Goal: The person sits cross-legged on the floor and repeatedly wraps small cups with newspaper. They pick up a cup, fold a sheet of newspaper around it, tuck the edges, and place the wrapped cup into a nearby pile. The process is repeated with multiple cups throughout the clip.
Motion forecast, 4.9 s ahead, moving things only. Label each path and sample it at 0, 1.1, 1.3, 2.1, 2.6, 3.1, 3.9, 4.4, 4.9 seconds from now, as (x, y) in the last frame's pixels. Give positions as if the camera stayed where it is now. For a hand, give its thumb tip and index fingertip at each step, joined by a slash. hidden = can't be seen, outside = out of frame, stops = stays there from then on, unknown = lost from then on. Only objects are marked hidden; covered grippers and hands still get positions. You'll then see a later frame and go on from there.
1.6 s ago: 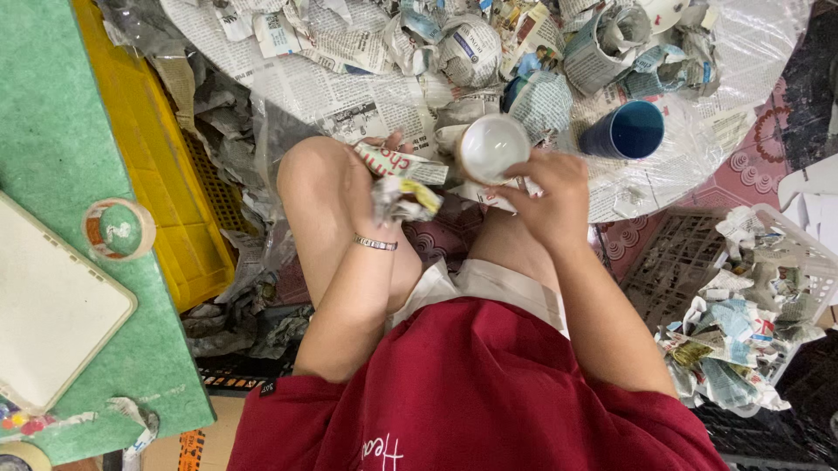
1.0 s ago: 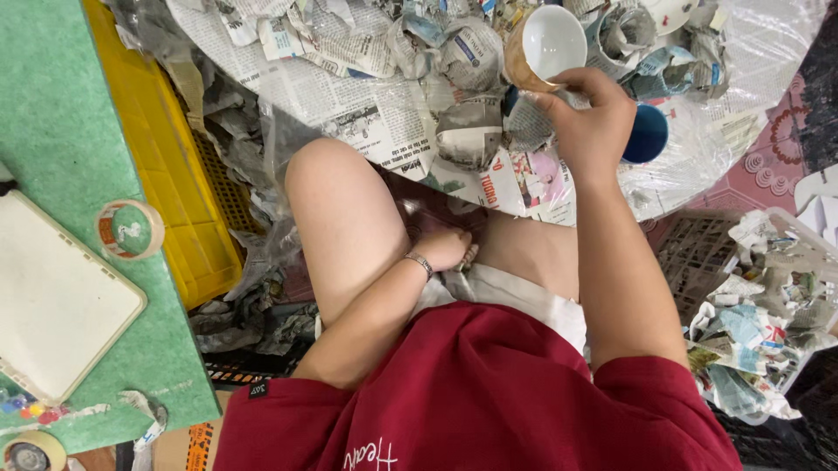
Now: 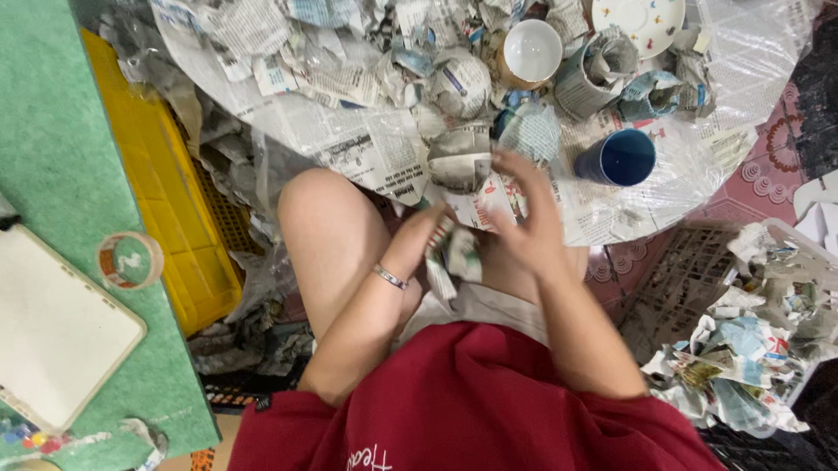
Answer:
newspaper sheet with red headline and blue label: (452, 253) (455, 241) (467, 224) (483, 220) (477, 223) (449, 220) (478, 215) (468, 232) (473, 216)
left hand: (437, 207)/(452, 220) (447, 204)/(457, 214) (460, 210)/(462, 194) (476, 230)/(479, 204) (454, 220)/(466, 213) (394, 201)/(386, 179) (475, 253)/(476, 237) (459, 236)/(471, 227) (450, 229)/(455, 220)
right hand: (484, 207)/(498, 158) (447, 263)/(446, 244) (469, 237)/(466, 231) (495, 227)/(510, 207) (473, 232)/(466, 228) (486, 238)/(474, 234) (528, 239)/(524, 227) (465, 274)/(471, 236) (498, 240)/(491, 244)

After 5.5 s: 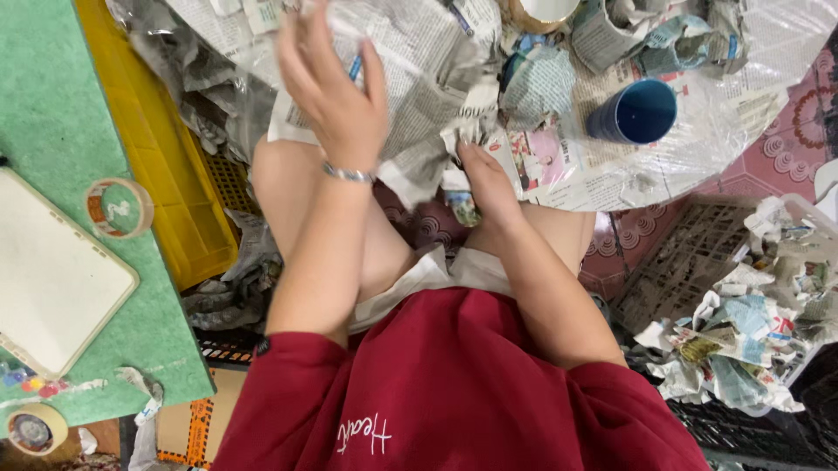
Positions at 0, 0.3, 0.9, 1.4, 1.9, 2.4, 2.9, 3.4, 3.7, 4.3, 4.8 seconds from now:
small tan cup with white interior: (542, 10) (542, 10) (542, 10) outside (363, 53) (362, 79) (365, 81) (359, 76) (356, 73) hidden hidden
newspaper sheet with red headline and blue label: (412, 98) (365, 63) (346, 46) (337, 27) (326, 22) (322, 30) (333, 44) (334, 39) (327, 43) (356, 58) (363, 52)
left hand: (364, 39)/(316, 4) (402, 128)/(397, 72) (408, 134)/(395, 64) (395, 126)/(416, 92) (380, 142)/(382, 137) (365, 119)/(342, 79) (368, 116)/(341, 92) (334, 107)/(324, 61) (281, 68)/(232, 52) (341, 92)/(336, 81) (333, 79)/(312, 32)
right hand: (463, 151)/(448, 156) (430, 130)/(426, 127) outside outside (370, 79)/(361, 79) (393, 129)/(404, 84) (393, 114)/(425, 82) (361, 135)/(351, 92) (371, 113)/(360, 100) (380, 122)/(369, 109) (374, 131)/(359, 92)

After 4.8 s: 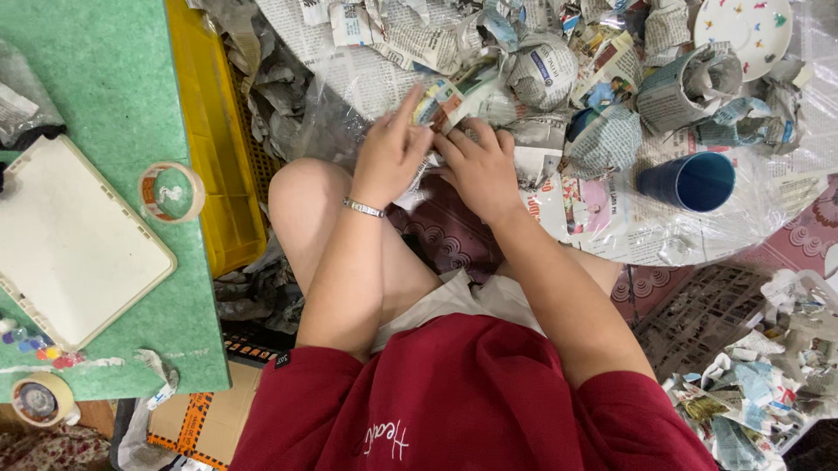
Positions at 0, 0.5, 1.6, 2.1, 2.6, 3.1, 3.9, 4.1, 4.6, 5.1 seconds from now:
newspaper sheet with red headline and blue label: (452, 105) (464, 138) (498, 154) (480, 166) (501, 215) (488, 237) (540, 233) (535, 229) (530, 225) (526, 234)
left hand: (425, 129)/(415, 83) (415, 171)/(417, 105) (487, 192)/(475, 115) (433, 166)/(469, 142) (477, 196)/(491, 196) (478, 217)/(496, 211) (518, 220)/(525, 190) (517, 211)/(518, 190) (513, 205)/(505, 193) (506, 203)/(499, 214)
right hand: (444, 176)/(441, 140) (481, 176)/(471, 161) (496, 197)/(491, 180) (509, 217)/(540, 193) (487, 250)/(497, 232) (468, 268)/(484, 261) (552, 208)/(530, 198) (548, 206)/(528, 203) (549, 192)/(534, 208) (529, 197)/(517, 210)

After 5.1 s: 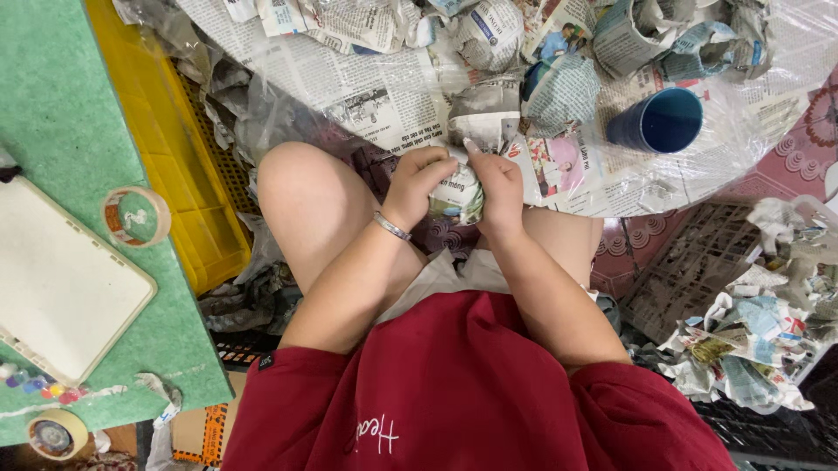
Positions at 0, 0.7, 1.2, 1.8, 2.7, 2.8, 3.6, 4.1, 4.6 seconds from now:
newspaper sheet with red headline and blue label: (457, 188) (470, 159) (455, 165) (397, 126) (396, 69) (424, 65) stops
left hand: (454, 163)/(450, 176) (489, 185)/(460, 125) (457, 181)/(452, 132) (347, 109)/(401, 86) (340, 83)/(365, 72) (342, 83)/(365, 73) (365, 78)/(374, 72) (382, 80)/(392, 76) (409, 93)/(416, 90)
right hand: (479, 153)/(469, 168) (503, 146)/(490, 153) (461, 186)/(450, 158) (401, 187)/(414, 90) (401, 112)/(390, 32) (400, 102)/(399, 23) (517, 18)/outside (519, 37)/outside (504, 166)/(510, 134)

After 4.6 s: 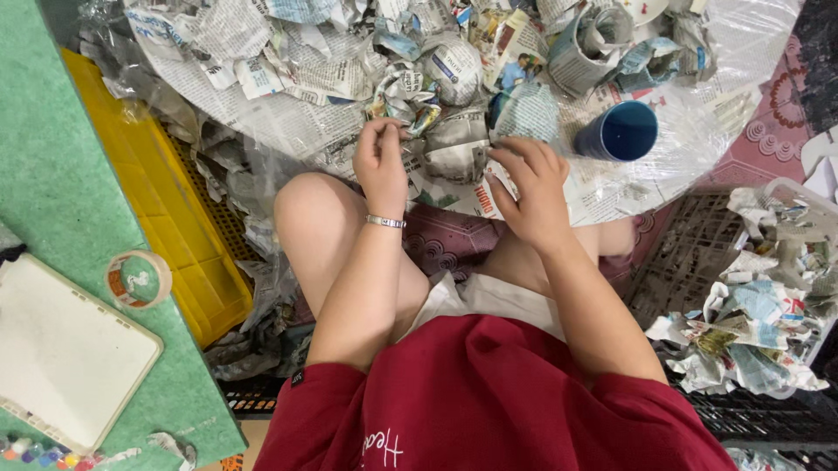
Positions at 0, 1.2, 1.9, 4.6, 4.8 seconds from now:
left hand: (391, 126)/(397, 123) (447, 138)/(449, 138) (421, 121)/(429, 121) (390, 74)/(402, 74) (396, 76)/(405, 74)
right hand: (492, 182)/(492, 151) (608, 107)/(624, 81) (701, 73)/(724, 43) unknown

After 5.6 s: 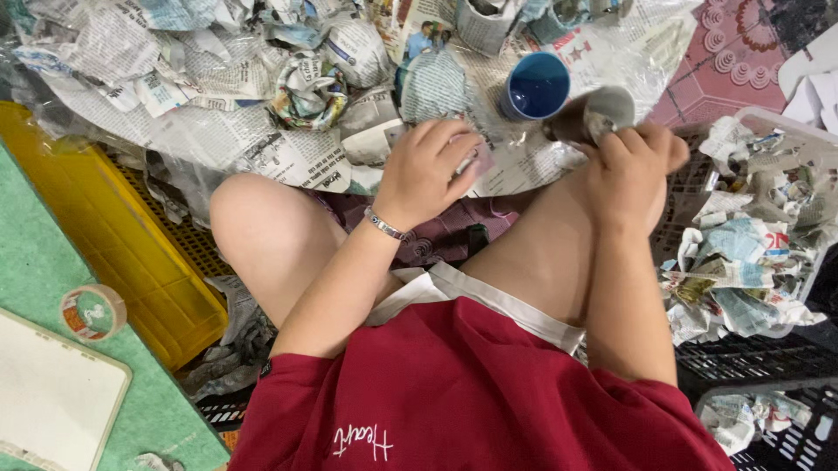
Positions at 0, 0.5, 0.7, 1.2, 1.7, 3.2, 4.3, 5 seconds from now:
torn newspaper piece: (601, 126) (610, 114) (523, 186) (458, 214) (427, 207) (433, 188) (435, 179) (469, 233)
left hand: (473, 167)/(473, 140) (498, 213)/(505, 178) (479, 235)/(466, 183) (436, 215)/(437, 204) (394, 184)/(408, 184) (369, 184)/(378, 192) (330, 173)/(344, 170) (458, 254)/(442, 180)
right hand: (589, 156)/(603, 151) (620, 132)/(625, 134) (563, 170)/(569, 191) (471, 204)/(473, 202) (446, 240)/(451, 231) (459, 197)/(484, 156) (547, 154)/(529, 148) (490, 218)/(478, 208)

